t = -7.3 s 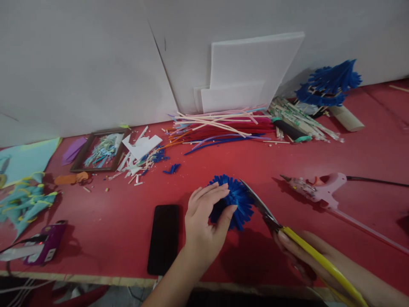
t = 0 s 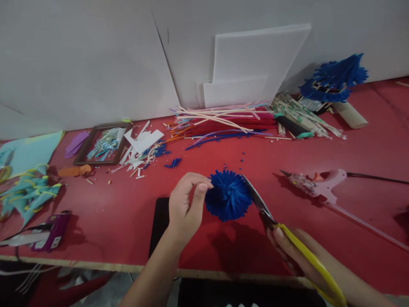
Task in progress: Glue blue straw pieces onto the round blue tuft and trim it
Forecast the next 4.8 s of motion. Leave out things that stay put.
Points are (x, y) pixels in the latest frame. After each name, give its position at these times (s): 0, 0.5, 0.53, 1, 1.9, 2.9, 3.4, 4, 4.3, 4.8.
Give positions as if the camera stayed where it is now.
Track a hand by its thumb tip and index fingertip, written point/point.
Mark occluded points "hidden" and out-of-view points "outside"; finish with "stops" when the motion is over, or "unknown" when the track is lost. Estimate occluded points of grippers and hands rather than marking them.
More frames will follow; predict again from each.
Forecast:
left hand: (207, 184)/(212, 188) (206, 186)/(211, 183) (206, 186)/(214, 185) (245, 203)/(222, 175) (250, 209)/(223, 175) (242, 213)/(232, 173) (236, 198)/(224, 181) (234, 197)/(224, 182) (233, 197)/(225, 182) (228, 195)/(225, 179)

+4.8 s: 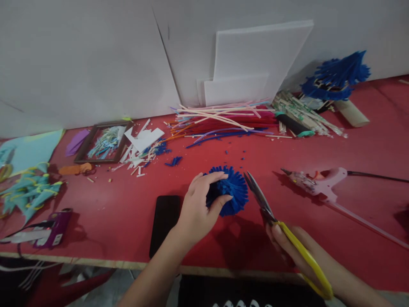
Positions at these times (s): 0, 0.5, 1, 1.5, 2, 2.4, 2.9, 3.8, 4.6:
left hand: (229, 193)/(225, 177) (234, 197)/(221, 176) (232, 194)/(223, 178) (234, 195)/(224, 179) (235, 195)/(224, 180) (236, 199)/(232, 181) (244, 203)/(224, 178) (233, 199)/(223, 175) (240, 198)/(223, 177)

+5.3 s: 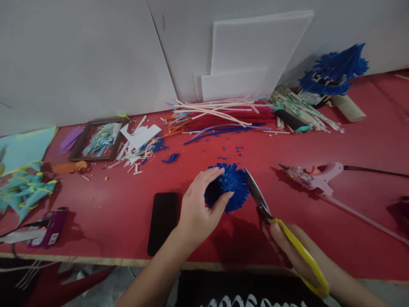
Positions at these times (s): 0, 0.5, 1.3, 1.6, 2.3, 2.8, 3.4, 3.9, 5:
right hand: (265, 222)/(270, 243) (264, 222)/(272, 244) (266, 222)/(271, 245) (264, 220)/(270, 244) (265, 221)/(273, 242) (265, 222)/(269, 242) (266, 221)/(268, 246) (266, 222)/(269, 241) (267, 223)/(279, 245)

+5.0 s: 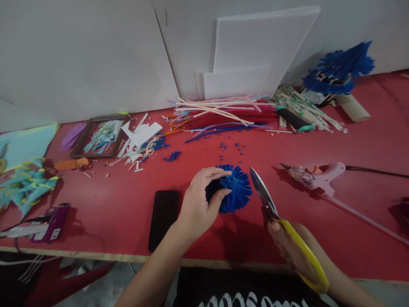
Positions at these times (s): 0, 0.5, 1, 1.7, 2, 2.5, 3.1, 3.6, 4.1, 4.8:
yellow-handled scissors: (277, 217) (274, 215) (271, 212) (272, 215) (272, 217) (272, 216) (274, 217) (271, 216) (281, 202) (273, 215)
left hand: (226, 187)/(226, 174) (237, 190)/(220, 170) (239, 186)/(224, 174) (235, 192)/(225, 170) (239, 196)/(229, 173) (246, 198)/(228, 174) (239, 196)/(228, 169) (240, 212)/(205, 167) (240, 221)/(200, 171) (231, 201)/(206, 172)

